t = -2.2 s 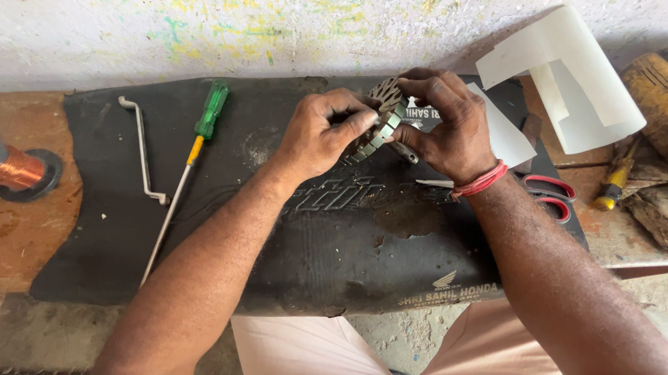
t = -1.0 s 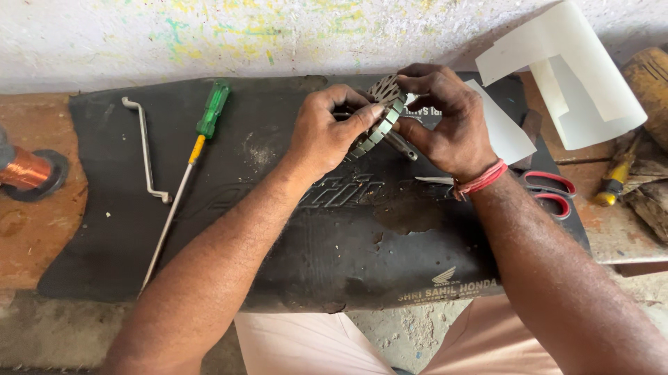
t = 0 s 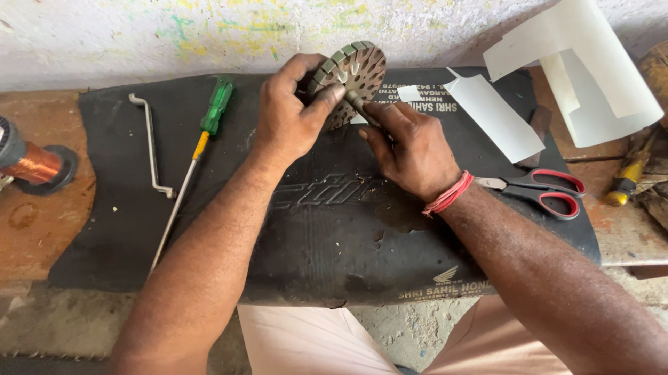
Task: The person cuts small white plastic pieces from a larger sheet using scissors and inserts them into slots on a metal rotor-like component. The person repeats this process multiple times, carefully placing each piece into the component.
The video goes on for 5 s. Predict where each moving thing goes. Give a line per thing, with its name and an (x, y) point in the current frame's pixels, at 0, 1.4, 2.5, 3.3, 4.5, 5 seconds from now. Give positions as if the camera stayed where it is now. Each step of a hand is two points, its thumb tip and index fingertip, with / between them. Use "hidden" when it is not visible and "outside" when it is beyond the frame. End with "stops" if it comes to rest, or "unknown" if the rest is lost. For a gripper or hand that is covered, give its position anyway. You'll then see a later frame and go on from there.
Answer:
folded white plastic piece: (342, 78) (345, 79) (342, 78) (347, 75) (359, 80) (356, 80)
left hand: (341, 90)/(327, 69) (331, 84)/(319, 85) (334, 79)/(319, 80) (344, 98)/(320, 75) (348, 96)/(341, 77) (346, 93)/(337, 73)
right hand: (363, 134)/(364, 106) (359, 139)/(358, 115) (358, 144)/(355, 117) (364, 136)/(361, 111) (380, 133)/(359, 82) (378, 131)/(360, 82)

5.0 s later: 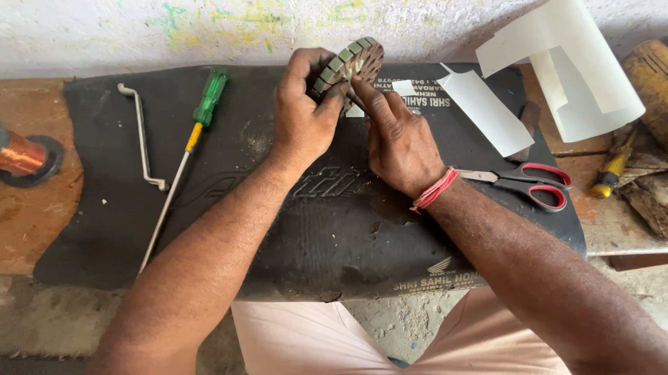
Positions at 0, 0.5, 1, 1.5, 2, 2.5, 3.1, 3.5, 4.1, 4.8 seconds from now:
slotted metal rotor with shaft: (350, 71) (351, 72) (352, 71) (351, 72) (303, 65) (277, 80) (270, 86) stops
small white plastic piece: (355, 110) (355, 110) (355, 110) (355, 110) (355, 110) (355, 110) (366, 118) (392, 138) (388, 155) (388, 156)
left hand: (341, 85)/(333, 63) (343, 86)/(337, 68) (342, 86)/(338, 71) (343, 103)/(319, 80) (304, 76)/(280, 81) (305, 81)/(260, 69) (366, 119)/(353, 111) (385, 151)/(392, 125) (380, 155)/(391, 117) (382, 149)/(383, 130)
right hand: (373, 123)/(357, 72) (379, 127)/(357, 71) (380, 123)/(354, 71) (377, 116)/(385, 79) (364, 120)/(377, 91) (375, 113)/(379, 81) (366, 118)/(367, 104) (404, 137)/(401, 128) (396, 154)/(392, 143) (398, 155)/(394, 150)

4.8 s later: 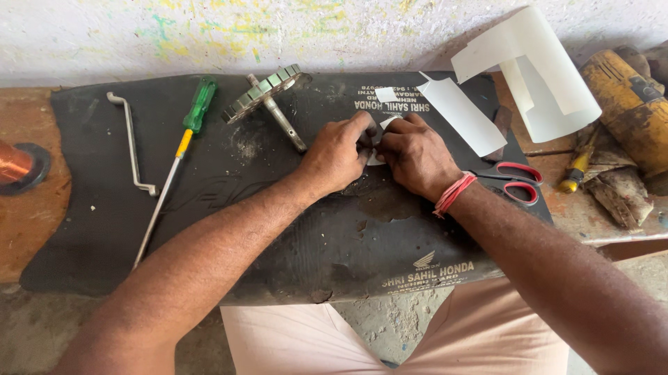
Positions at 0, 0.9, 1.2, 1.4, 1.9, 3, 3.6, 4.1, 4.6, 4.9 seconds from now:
red and black scissors: (482, 177) (482, 177) (482, 177) (482, 177) (482, 177) (493, 159) (476, 156) (482, 160) (483, 166) (491, 166)
left hand: (369, 150)/(370, 132) (365, 154)/(371, 132) (362, 151)/(373, 135) (359, 151)/(370, 143) (356, 159)/(363, 145) (374, 172)/(387, 105) (377, 170)/(387, 108) (378, 168)/(387, 110) (375, 165)/(387, 108) (384, 172)/(382, 104)
right hand: (385, 156)/(381, 151) (385, 156)/(381, 152) (395, 159)/(381, 155) (407, 166)/(381, 152) (408, 165)/(394, 140) (397, 143)/(402, 133) (391, 148)/(398, 141) (393, 148)/(399, 140) (393, 149)/(400, 140) (398, 139)/(406, 132)

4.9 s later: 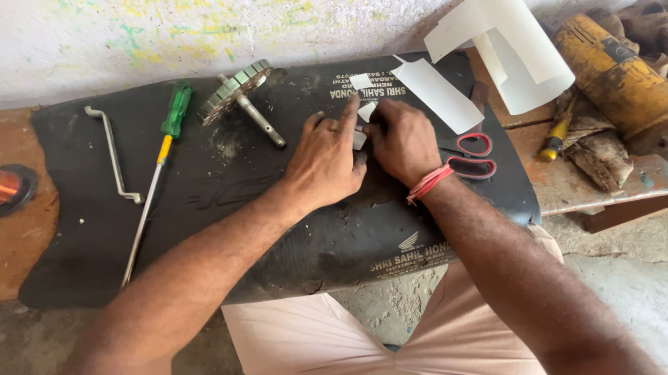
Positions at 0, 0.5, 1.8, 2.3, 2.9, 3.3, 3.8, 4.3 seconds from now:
red and black scissors: (439, 147) (434, 135) (430, 146) (417, 166) (423, 144) (423, 131) (398, 91) (334, 107)
small white plastic piece: (359, 139) (356, 135) (356, 135) (352, 137) (340, 71) (329, 75) (324, 71) (311, 58)
left hand: (360, 161)/(348, 91) (361, 170)/(327, 101) (332, 146)/(354, 105) (345, 145)/(351, 109) (341, 74)/(342, 66) (330, 79)/(330, 61) (325, 75)/(323, 61) (314, 62)/(307, 50)
right hand: (371, 125)/(379, 117) (364, 143)/(369, 132) (380, 164)/(362, 152) (438, 152)/(430, 144) (463, 165)/(453, 143) (462, 156)/(455, 120) (418, 140)/(411, 115) (360, 151)/(354, 130)

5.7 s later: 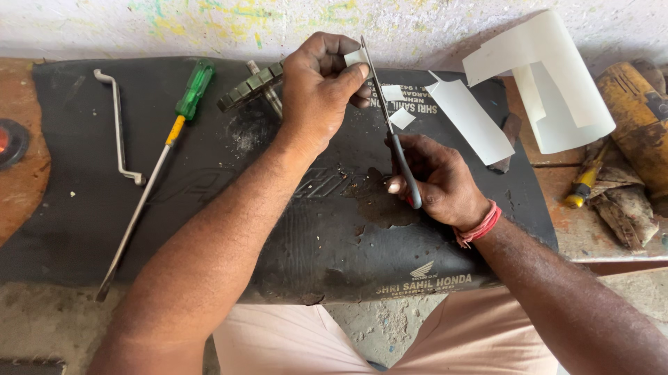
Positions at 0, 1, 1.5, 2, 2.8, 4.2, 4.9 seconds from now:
red and black scissors: (390, 129) (392, 130) (393, 129) (395, 127) (460, 161) (482, 171) (482, 171)
small white plastic piece: (356, 59) (356, 63) (364, 67) (369, 74) (382, 153) (385, 158) (387, 158)
left hand: (362, 65)/(358, 54) (363, 68)/(359, 57) (370, 72)/(366, 60) (375, 79)/(371, 63) (382, 149)/(385, 143) (376, 150)/(378, 139) (372, 153)/(375, 148)
right hand: (389, 188)/(388, 144) (389, 186)/(389, 153) (388, 185)/(388, 147) (388, 183)/(392, 148) (472, 182)/(473, 177) (396, 156)/(393, 146) (400, 156)/(396, 155)

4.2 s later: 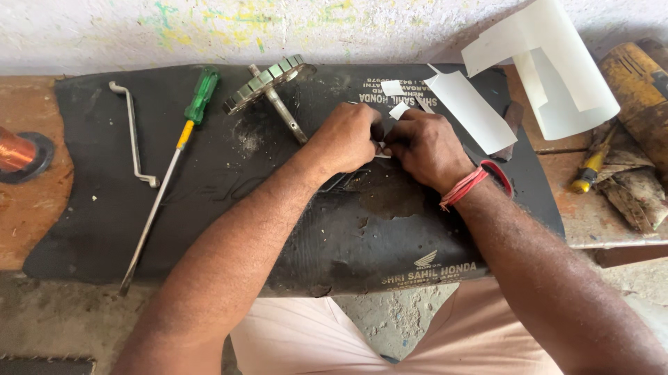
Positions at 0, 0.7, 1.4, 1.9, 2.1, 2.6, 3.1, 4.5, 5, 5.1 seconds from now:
red and black scissors: (464, 154) (464, 154) (464, 154) (464, 154) (464, 154) (464, 154) (443, 134) (495, 155) (492, 142) (488, 140)
small white plastic piece: (381, 152) (383, 152) (382, 154) (380, 154) (383, 152) (386, 152) (385, 150) (387, 139) stops
left hand: (372, 145)/(374, 134) (368, 148)/(371, 143) (367, 150)/(375, 145) (359, 154)/(374, 148) (358, 157)/(370, 149) (372, 161)/(370, 149) (378, 160)/(373, 151) (387, 160)/(374, 152) (390, 166)/(381, 149) (391, 166)/(382, 147)
right hand: (391, 149)/(388, 140) (395, 149)/(392, 148) (396, 152)/(394, 150) (402, 155)/(392, 151) (407, 158)/(391, 150) (416, 167)/(400, 154) (441, 137)/(446, 118) (401, 146)/(414, 140) (398, 133)/(403, 129) (393, 134)/(404, 132)

